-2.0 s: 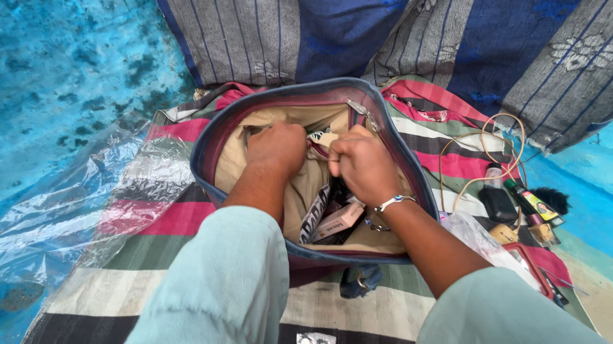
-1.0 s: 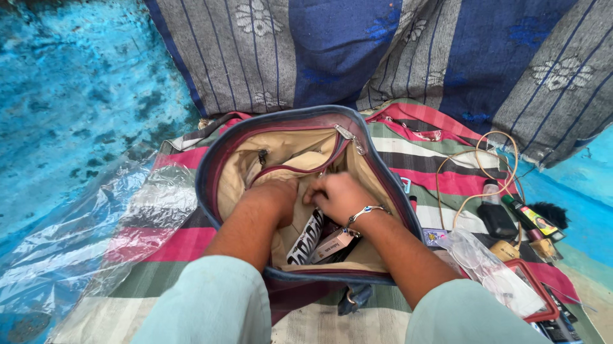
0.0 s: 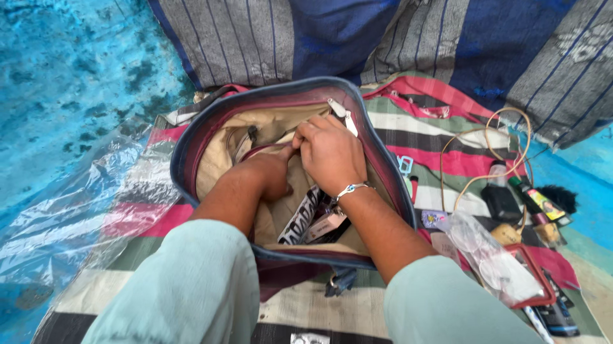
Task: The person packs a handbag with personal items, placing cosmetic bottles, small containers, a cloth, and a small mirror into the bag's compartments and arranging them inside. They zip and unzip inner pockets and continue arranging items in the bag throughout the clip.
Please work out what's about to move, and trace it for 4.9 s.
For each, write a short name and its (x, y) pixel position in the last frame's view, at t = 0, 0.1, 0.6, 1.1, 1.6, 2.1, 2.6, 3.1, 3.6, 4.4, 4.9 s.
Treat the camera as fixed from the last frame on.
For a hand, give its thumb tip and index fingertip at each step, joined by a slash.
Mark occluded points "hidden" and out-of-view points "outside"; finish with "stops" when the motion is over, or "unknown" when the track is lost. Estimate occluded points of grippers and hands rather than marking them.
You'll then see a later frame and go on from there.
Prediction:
left hand: (290, 194)/(291, 145) (291, 194)/(290, 146) (294, 195)/(291, 147) (276, 210)/(287, 152) (262, 203)/(294, 146) (262, 201)/(291, 167) (260, 197)/(296, 170) (266, 198)/(300, 145) (274, 205)/(299, 151) (279, 201)/(299, 152) (281, 201)/(300, 155)
right hand: (306, 141)/(302, 143) (306, 148)/(300, 146) (304, 151)/(299, 148) (298, 155)/(294, 151) (323, 200)/(297, 201) (314, 198)/(306, 199) (302, 135)/(289, 134) (464, 127)/(467, 110) (452, 208)/(448, 198) (492, 215)/(514, 183) (495, 218)/(515, 198)

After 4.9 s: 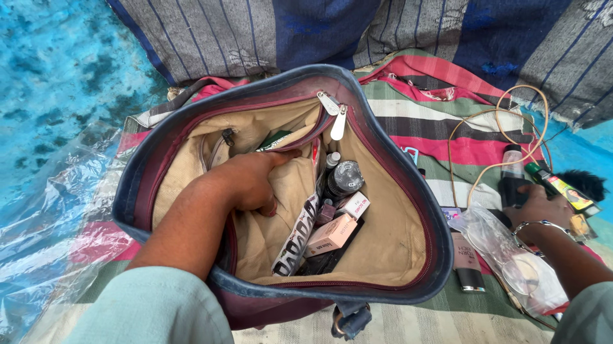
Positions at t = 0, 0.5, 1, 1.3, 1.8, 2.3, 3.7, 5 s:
maroon handbag with navy trim: (289, 191) (290, 191) (293, 191) (294, 192) (308, 193) (301, 265) (290, 297) (293, 303)
black rounded case: (514, 192) (512, 192) (490, 194) (476, 156) (410, 127) (403, 138) (258, 258) (251, 327)
left hand: (269, 215)/(289, 159) (268, 215)/(287, 158) (269, 217)/(286, 160) (303, 144)/(308, 131) (191, 114)/(200, 98) (330, 259)/(315, 218) (284, 285)/(282, 261) (272, 264)/(272, 254)
right hand: (506, 212)/(528, 190) (498, 210)/(508, 187) (480, 199)/(491, 184) (474, 155)/(486, 142) (408, 141)/(433, 111) (400, 145)/(410, 124) (300, 229)/(306, 172) (307, 283)/(300, 263)

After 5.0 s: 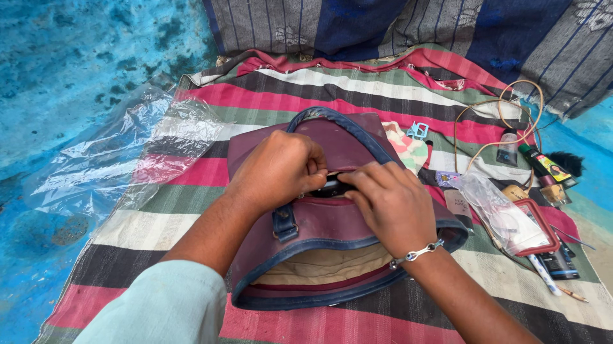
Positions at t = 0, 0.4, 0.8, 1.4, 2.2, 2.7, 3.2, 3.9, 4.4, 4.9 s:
black rounded case: (332, 185) (337, 177) (348, 179) (348, 179) hidden hidden hidden hidden hidden hidden
left hand: (320, 177)/(320, 170) (319, 173)/(320, 167) (291, 211)/(295, 194) (298, 203)/(289, 197) (294, 187)/(290, 193) (311, 235)/(292, 216) (296, 227)/(283, 201) (289, 230)/(286, 197) (283, 209)/(278, 191) (317, 224)/(300, 183)
right hand: (348, 197)/(345, 178) (344, 188)/(347, 182) (344, 198)/(365, 179) (345, 184)/(360, 158) (291, 208)/(300, 185) (306, 204)/(310, 198) (310, 204)/(317, 204) (308, 221)/(323, 219) (324, 210)/(344, 209) (322, 191)/(337, 198)

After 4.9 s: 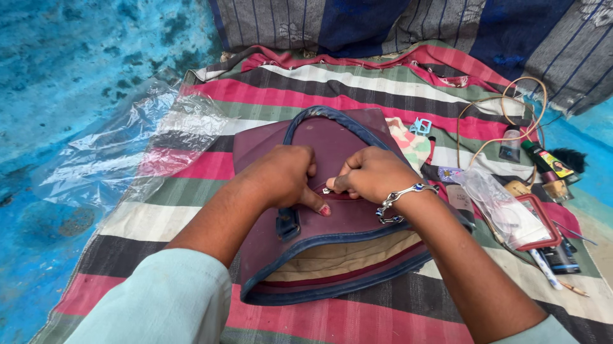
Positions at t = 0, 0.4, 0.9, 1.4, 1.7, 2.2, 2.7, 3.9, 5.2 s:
maroon handbag with navy trim: (335, 205) (338, 203) (335, 203) (338, 204) (339, 207) (333, 177) (342, 143) (342, 95) (348, 88)
left hand: (322, 216)/(306, 176) (318, 207)/(310, 191) (299, 194)/(294, 179) (360, 205)/(340, 166) (357, 217)/(407, 202) (311, 86)/(355, 55) (313, 38)/(319, 27) (319, 105)/(331, 93) (309, 103)/(333, 95)
right hand: (328, 183)/(343, 191) (327, 188)/(347, 189) (385, 167)/(406, 168) (393, 161)/(411, 163) (394, 151)/(411, 150) (409, 114)/(399, 108) (365, 118)/(356, 106) (346, 152)/(334, 123) (383, 95)/(366, 87)

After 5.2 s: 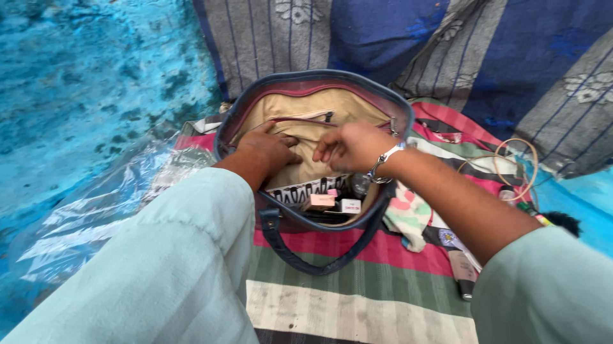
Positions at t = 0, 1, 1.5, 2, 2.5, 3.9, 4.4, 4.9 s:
maroon handbag with navy trim: (311, 158) (294, 150) (298, 155) (304, 155) (314, 160) stops
pink cosmetic tube with black cap: (430, 212) (430, 212) (437, 217) (437, 174) (436, 110) (344, 180) (345, 187) (320, 177)
left hand: (273, 171)/(299, 164) (285, 173)/(304, 160) (285, 162)/(307, 159) (284, 166)/(308, 160) (280, 168)/(305, 161) (268, 188)/(308, 163) stops
right hand: (333, 168)/(318, 160) (437, 210)/(438, 196) (429, 230)/(436, 207) (432, 218)/(440, 212) (458, 105)/(452, 116) (350, 175)/(341, 168) (350, 191)/(349, 178) (322, 171)/(328, 167)

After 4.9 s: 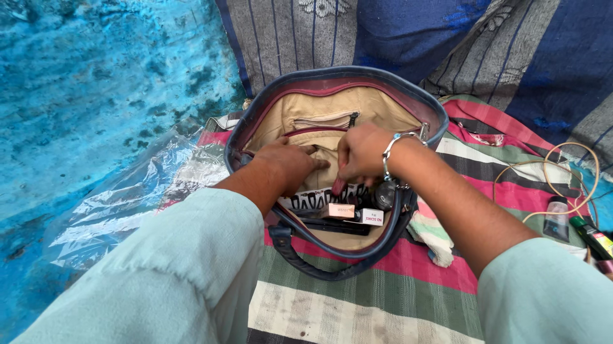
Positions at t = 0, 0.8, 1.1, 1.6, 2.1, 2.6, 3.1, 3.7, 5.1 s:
maroon handbag with navy trim: (333, 164) (331, 169) (330, 168) (327, 168) (330, 164) (331, 163) (334, 163) (336, 166) (349, 178)
pink cosmetic tube with black cap: (339, 185) (346, 204) (344, 206) (355, 204) stops
small purple patterned packet: (484, 255) (484, 255) (484, 255) (484, 255) (484, 255) (484, 255) (480, 257) (480, 231) (346, 112)
left hand: (284, 193)/(326, 168) (285, 189)/(327, 168) (286, 190)/(328, 167) (284, 183)/(326, 166) (289, 185)/(328, 164) (294, 182)/(330, 165) (293, 184)/(329, 165) (299, 156)/(325, 138) (296, 149)/(318, 120)
right hand: (342, 179)/(349, 174) (352, 218)/(342, 202) (352, 207)/(349, 198) (343, 188)/(340, 190) (476, 64)/(471, 56) (490, 237)/(487, 232) (495, 273)/(474, 245) (476, 232)/(490, 225) (346, 122)/(342, 104)

